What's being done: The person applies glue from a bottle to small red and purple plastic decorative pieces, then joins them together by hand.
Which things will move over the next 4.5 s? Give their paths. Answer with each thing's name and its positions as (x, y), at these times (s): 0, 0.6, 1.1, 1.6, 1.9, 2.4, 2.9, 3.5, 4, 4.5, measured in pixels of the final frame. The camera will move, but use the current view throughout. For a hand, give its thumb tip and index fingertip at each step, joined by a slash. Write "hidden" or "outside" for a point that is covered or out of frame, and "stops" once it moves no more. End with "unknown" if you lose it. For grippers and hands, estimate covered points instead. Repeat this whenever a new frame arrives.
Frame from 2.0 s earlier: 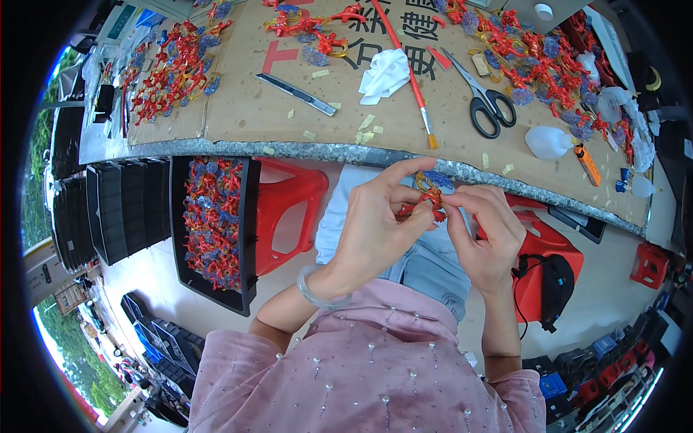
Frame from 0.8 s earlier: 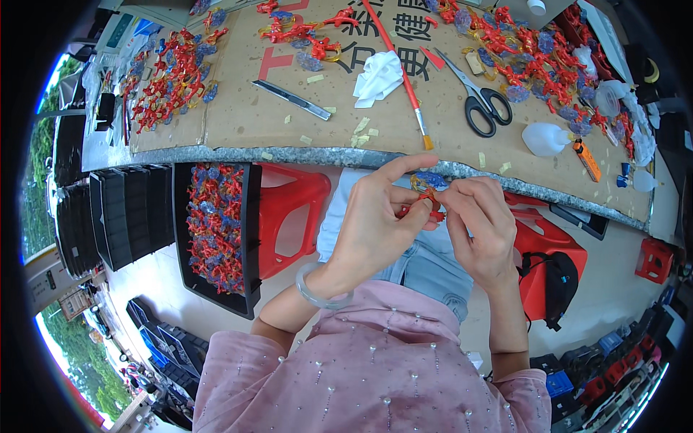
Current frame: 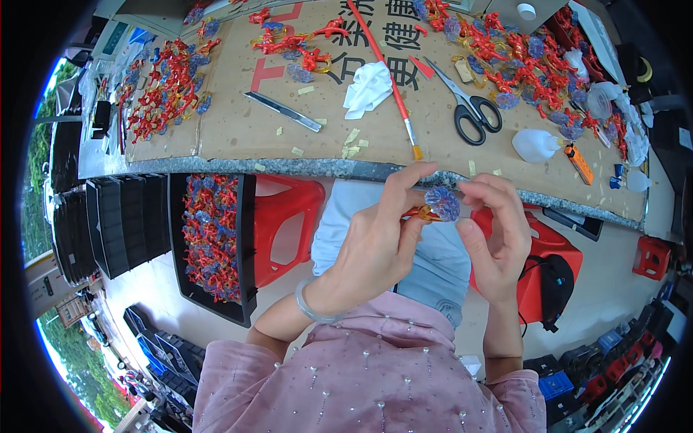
red figurine with yellow ring and purple base: (433, 206) (432, 215) (431, 202) (425, 201) (427, 205) (429, 205) (428, 204) (428, 206) (425, 222) (421, 209)
left hand: (417, 220)/(425, 168) (420, 202)/(412, 158) (424, 223)/(423, 188) (416, 217)/(414, 192) (417, 220)/(413, 197) (419, 221)/(416, 197) (421, 221)/(415, 198) (420, 222)/(416, 197) (409, 221)/(414, 184) (403, 199)/(408, 190)
right hand: (456, 225)/(467, 187) (451, 222)/(439, 187) (440, 218)/(442, 180) (430, 224)/(433, 183) (432, 227)/(433, 185) (435, 228)/(435, 186) (433, 229)/(436, 187) (431, 228)/(437, 187) (462, 213)/(415, 208) (451, 197)/(407, 219)

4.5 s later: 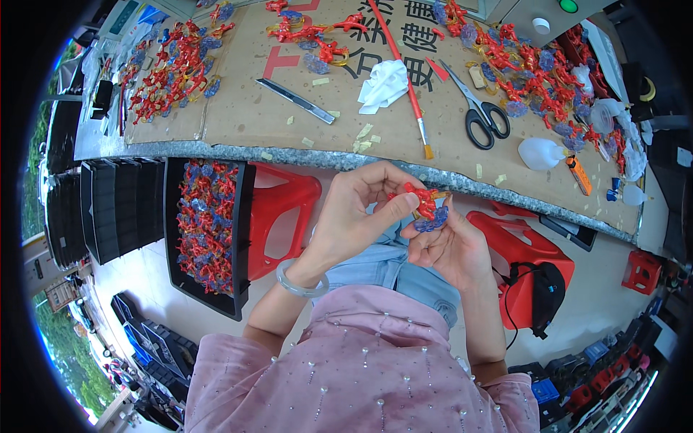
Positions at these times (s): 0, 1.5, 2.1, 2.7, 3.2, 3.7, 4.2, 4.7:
red figurine with yellow ring and purple base: (428, 208) (416, 240) (356, 217) hidden hidden hidden hidden hidden
left hand: (413, 197)/(417, 189) (419, 213)/(418, 223) (340, 197)/(346, 203) (185, 180)/(185, 183) (167, 89)/(167, 81) outside outside outside
right hand: (456, 198)/(413, 217) (435, 223)/(435, 219) (466, 203)/(459, 196) (432, 196)/(427, 198) (400, 216)/(394, 213) (388, 232)/(379, 227) (400, 230)/(393, 225) (410, 127)/(410, 106)

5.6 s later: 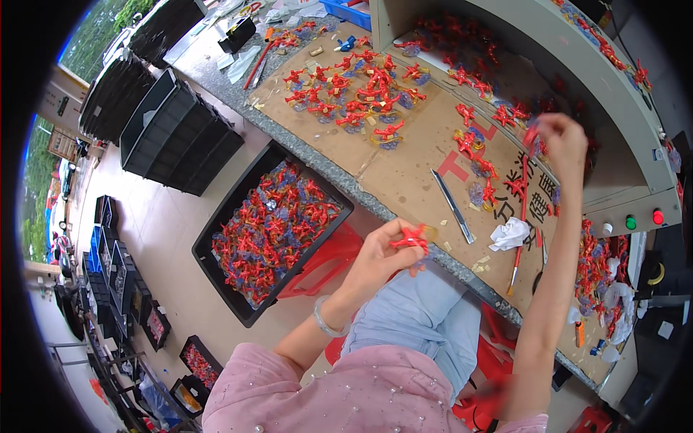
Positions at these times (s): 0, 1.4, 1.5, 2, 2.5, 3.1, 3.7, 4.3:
red figurine with yellow ring and purple base: (415, 242) (492, 312) (491, 309) (490, 320) (488, 316) (493, 318) stops
white plastic glue bottle: (568, 312) (568, 312) (568, 312) (568, 312) (568, 312) (542, 338) (518, 359) (513, 360)
left hand: (418, 248)/(419, 236) (488, 318)/(495, 306) (487, 315)/(491, 294) (482, 323)/(498, 308) (483, 322)/(497, 305) (493, 327)/(502, 308) (496, 338)/(507, 312) (498, 342)/(506, 312)
right hand: (547, 131)/(547, 125) (509, 315)/(503, 313) (509, 315)/(503, 313) (512, 312)/(498, 318) (539, 329)/(548, 326) (536, 339)/(549, 320) (508, 360)/(520, 351) (496, 357)/(518, 348)

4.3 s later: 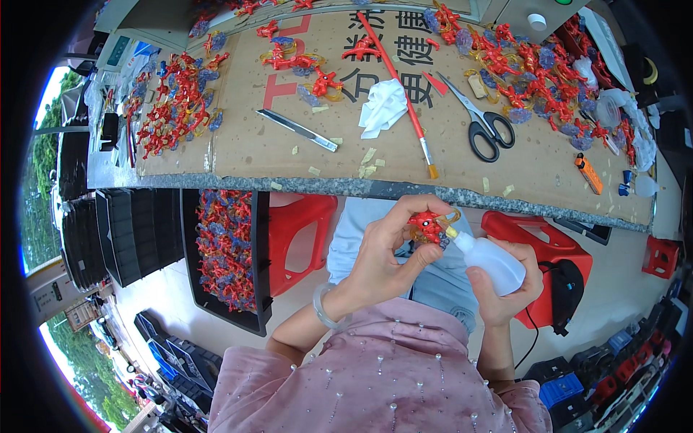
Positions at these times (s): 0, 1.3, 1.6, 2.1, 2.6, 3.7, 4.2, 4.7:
red figurine with yellow ring and purple base: (430, 227) (399, 226) (427, 219) (436, 229) (466, 246) (451, 239) (446, 241) (447, 244)
white plastic glue bottle: (494, 264) (551, 156) stops
left hand: (447, 254)/(441, 206) (398, 230)/(397, 201) (416, 206)/(413, 181) (422, 218)/(420, 184) (460, 249)/(468, 222) (447, 247)/(450, 219) (450, 248)/(446, 231) (452, 248)/(448, 233)
right hand: (465, 271)/(495, 244) (429, 236)/(437, 226) (460, 227)/(468, 219) (467, 234)/(480, 223) (486, 242)/(494, 231) (463, 254)/(477, 240) (461, 249)/(469, 244) (465, 248)/(469, 245)

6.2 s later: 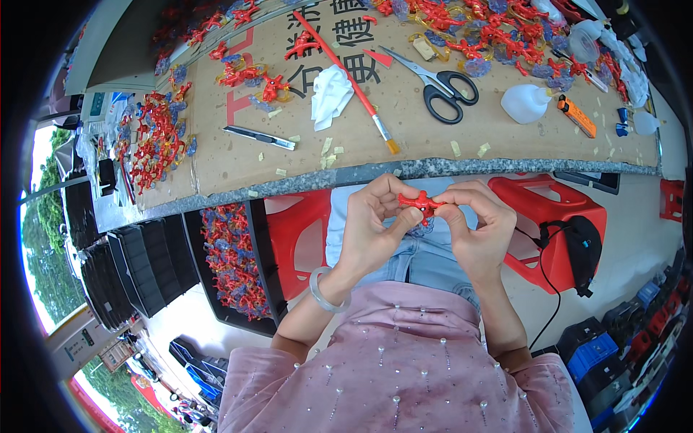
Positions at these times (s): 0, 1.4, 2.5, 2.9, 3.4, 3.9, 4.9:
red figurine with yellow ring and purple base: (422, 206) (421, 208) (425, 207) (426, 207) (424, 204) (419, 182) (410, 175)
white plastic glue bottle: (525, 103) (525, 103) (525, 103) (525, 103) (525, 103) (528, 118) (496, 205)
left hand: (421, 213)/(417, 197) (422, 215)/(415, 199) (403, 198)/(419, 194) (420, 229)/(426, 185) (415, 220)/(423, 177) (403, 196)/(417, 158) (405, 206)/(398, 156)
right hand: (437, 207)/(441, 200) (435, 214)/(440, 202) (440, 206)/(445, 192) (443, 205)/(444, 189) (469, 188)/(486, 162) (512, 121)/(535, 101) (490, 216)/(492, 187)

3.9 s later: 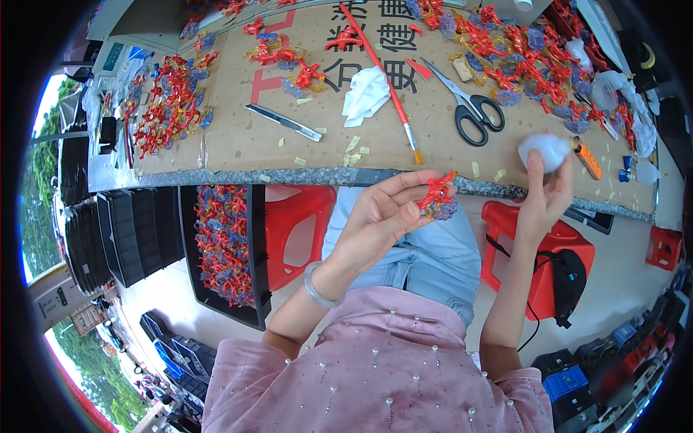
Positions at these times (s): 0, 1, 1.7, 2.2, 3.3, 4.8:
red figurine with yellow ring and purple base: (439, 196) (434, 188) (434, 190) (438, 215) (442, 221) (446, 223)
white plastic glue bottle: (544, 153) (505, 228) (507, 237) (550, 153) stops
left hand: (425, 207)/(438, 173) (424, 217)/(425, 168) (423, 217)/(425, 170) (405, 192)/(441, 182) (420, 211)/(414, 217) (422, 214)/(416, 231)
right hand: (529, 153)/(552, 138) (497, 237)/(501, 211) (494, 242)/(502, 216) (536, 154)/(551, 131) (436, 231)/(442, 210) (435, 235)/(439, 218)

